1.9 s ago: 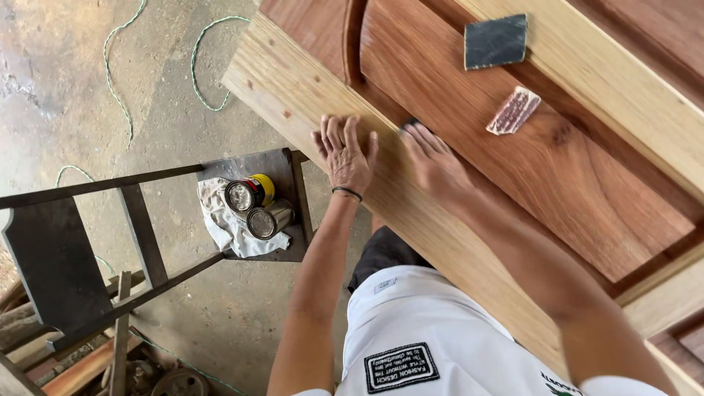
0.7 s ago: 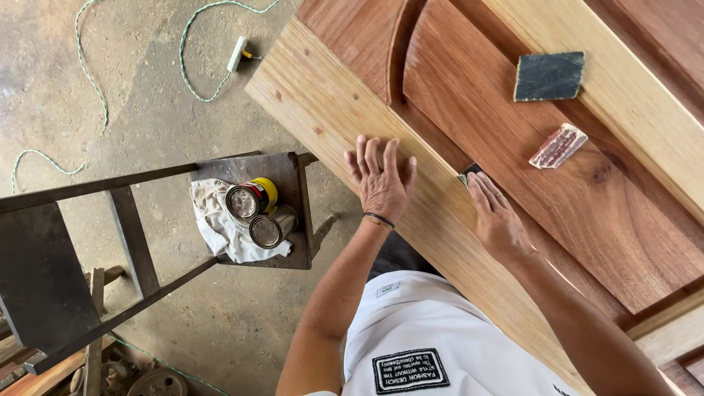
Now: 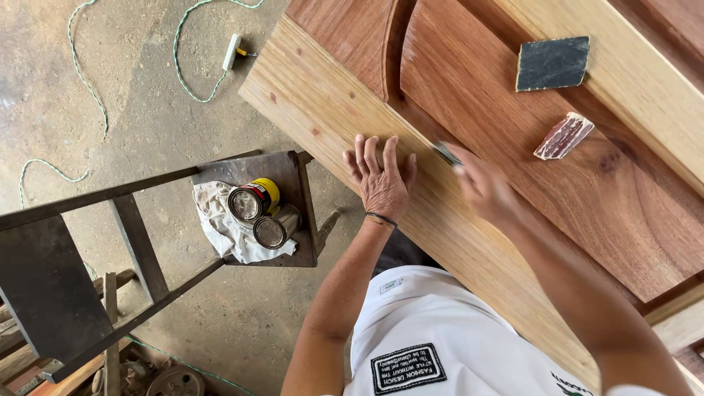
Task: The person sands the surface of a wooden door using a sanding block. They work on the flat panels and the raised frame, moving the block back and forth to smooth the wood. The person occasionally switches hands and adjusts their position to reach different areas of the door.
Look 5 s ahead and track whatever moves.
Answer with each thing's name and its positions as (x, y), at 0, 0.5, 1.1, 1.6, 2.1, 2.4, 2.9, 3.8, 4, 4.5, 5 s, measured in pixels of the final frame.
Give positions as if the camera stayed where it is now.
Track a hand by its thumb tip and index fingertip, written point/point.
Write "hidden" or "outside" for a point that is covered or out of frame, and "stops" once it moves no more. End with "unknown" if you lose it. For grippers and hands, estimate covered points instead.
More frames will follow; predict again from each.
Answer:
small folded dark sandpaper: (445, 154) (466, 170) (527, 222) (494, 183) (522, 216) (561, 246) (397, 100) (550, 232) (529, 203) (617, 295) (639, 305)
left hand: (412, 156)/(393, 136) (412, 158)/(392, 138) (414, 156)/(397, 138) (418, 157)/(403, 139) (419, 156)/(407, 139) (420, 154)/(403, 136) (400, 161)/(391, 124) (366, 85)/(351, 63) (408, 107)/(399, 75) (469, 151)/(462, 115) (499, 168)/(499, 137)
right hand: (449, 164)/(439, 142) (480, 188)/(463, 168) (539, 243)/(526, 223) (510, 218)/(496, 193) (541, 237)/(527, 213) (572, 257)/(559, 242) (407, 118)/(399, 98) (553, 257)/(544, 226) (519, 226)/(517, 209) (612, 318)/(611, 291) (633, 324)/(634, 301)

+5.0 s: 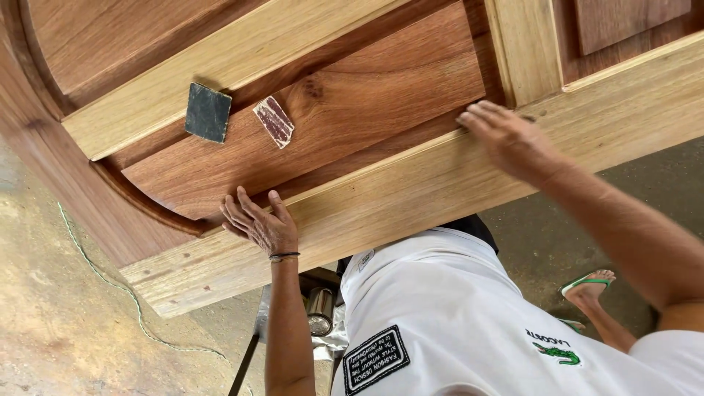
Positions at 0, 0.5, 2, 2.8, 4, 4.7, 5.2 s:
small folded dark sandpaper: (468, 118) (428, 128) (408, 138) (469, 116) hidden hidden hidden
left hand: (271, 193)/(239, 189) (409, 154)/(404, 134) (427, 138)/(415, 133) (477, 118)/(472, 108) (435, 125)/(434, 122) (445, 119)/(443, 112) (485, 105)/(483, 95)
right hand: (485, 133)/(460, 122) (452, 142)/(437, 122) (484, 171)/(509, 151) (482, 172)/(513, 153) (484, 173)/(514, 155) (483, 175)/(512, 156) (486, 176)/(510, 158)

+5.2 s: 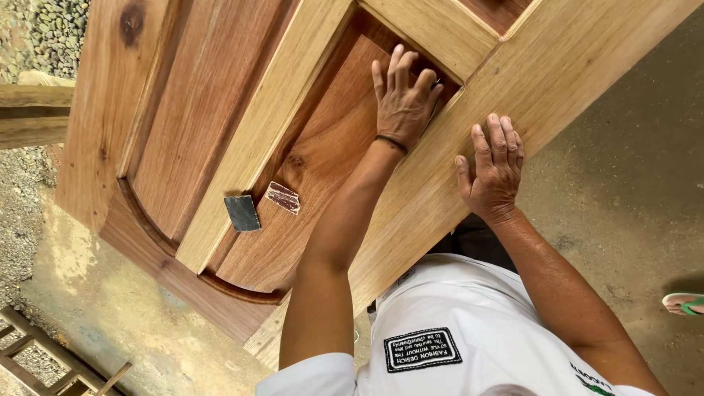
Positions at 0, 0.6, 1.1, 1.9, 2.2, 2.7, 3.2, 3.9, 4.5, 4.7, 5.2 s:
small folded dark sandpaper: hidden (408, 129) (440, 87) (437, 82) (418, 114) (375, 173) (394, 146) (340, 232) (305, 263) (296, 277) (283, 292)
worn red and white sandpaper: (283, 198) (283, 198) (283, 198) (283, 198) (283, 198) (283, 198) (283, 198) (283, 198) (283, 198) (281, 210) (284, 213)
left hand: (438, 91)/(428, 84) (423, 126)/(407, 111) (451, 91)/(435, 90) (446, 91)/(438, 87) (433, 115)/(420, 105) (387, 164)/(374, 161) (395, 143)/(386, 142) (305, 285)/(296, 279) (280, 336)/(276, 349) (283, 337)/(277, 350) (275, 342)/(274, 350)
right hand: (459, 156)/(475, 128) (457, 158)/(472, 130) (455, 158)/(470, 130) (456, 157)/(471, 129) (454, 158)/(471, 127) (451, 161)/(466, 130) (415, 187)/(409, 168) (351, 231)/(334, 232) (314, 262)/(303, 266) (304, 278)/(295, 278) (296, 289)/(272, 298)

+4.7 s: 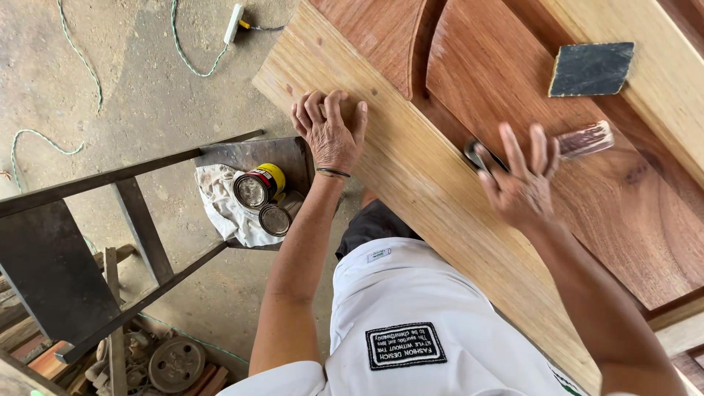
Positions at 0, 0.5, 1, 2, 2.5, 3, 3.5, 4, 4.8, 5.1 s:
small folded dark sandpaper: (480, 155) (464, 138) (560, 233) (439, 119) (471, 192) (281, 32) (297, 35) (335, 95) (355, 133) (265, 37)
left hand: (364, 107)/(341, 97) (365, 103)/(344, 95) (367, 108)/(349, 96) (374, 84)/(348, 38) (292, 32)/(281, 15) (263, 28)/(281, 39) (244, 15)/(264, 29) (245, 26)/(272, 33) (254, 33)/(268, 44) (252, 31)/(266, 38)
right hand: (481, 171)/(476, 152) (459, 152)/(460, 123) (559, 246)/(563, 224) (438, 138)/(437, 114) (474, 208)/(469, 187) (293, 58)/(282, 28) (310, 64)/(298, 34) (347, 116)/(331, 85) (361, 154)/(349, 125) (280, 68)/(266, 42)

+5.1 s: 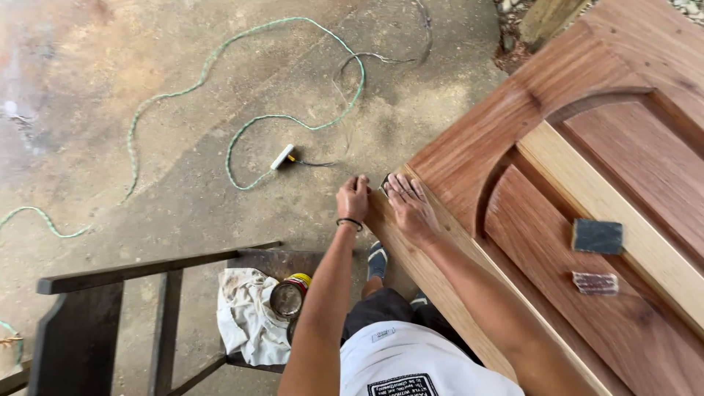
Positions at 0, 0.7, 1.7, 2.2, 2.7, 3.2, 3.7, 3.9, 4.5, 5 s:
small folded dark sandpaper: (389, 185) (406, 214) (367, 197) (419, 270) (386, 256) (376, 230) (366, 204) (362, 194) (423, 255) (480, 312)
left hand: (364, 177)/(369, 182) (366, 179)/(371, 182) (357, 181)/(369, 190) (349, 191)/(373, 191) (332, 197)/(369, 195) (367, 204)/(367, 194) (351, 195)/(368, 192) stops
right hand: (394, 205)/(390, 188) (406, 233)/(402, 210) (381, 211)/(369, 196) (426, 283)/(417, 265) (402, 266)/(381, 253) (418, 288)/(408, 268) (392, 248)/(388, 230) (370, 214)/(364, 197) (400, 244)/(394, 225) (484, 326)/(474, 306)

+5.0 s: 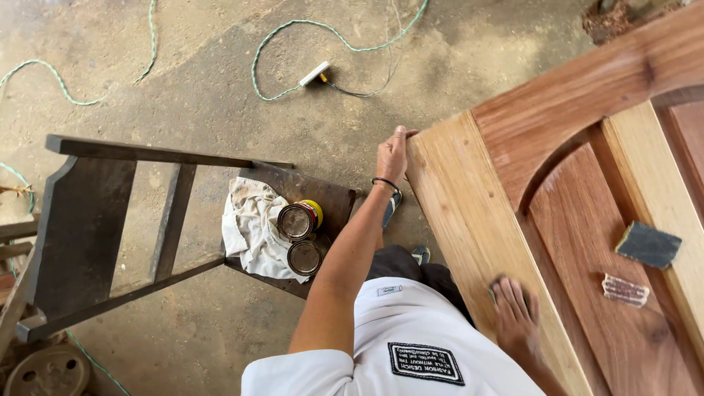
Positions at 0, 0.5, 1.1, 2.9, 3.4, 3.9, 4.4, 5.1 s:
small folded dark sandpaper: (497, 288) (425, 124) (472, 188) (522, 257) (547, 315) outside outside outside
left hand: (402, 129)/(419, 136) (408, 128)/(410, 136) (443, 125)/(436, 124) (507, 197)/(512, 155) (500, 207)/(508, 164) (527, 314)/(560, 286) (539, 363)/(578, 344) (541, 363)/(577, 347)
right hand: (496, 303)/(494, 281) (428, 146)/(426, 128) (475, 207)/(471, 183) (500, 285)/(528, 265) (540, 340)/(558, 331) outside outside outside

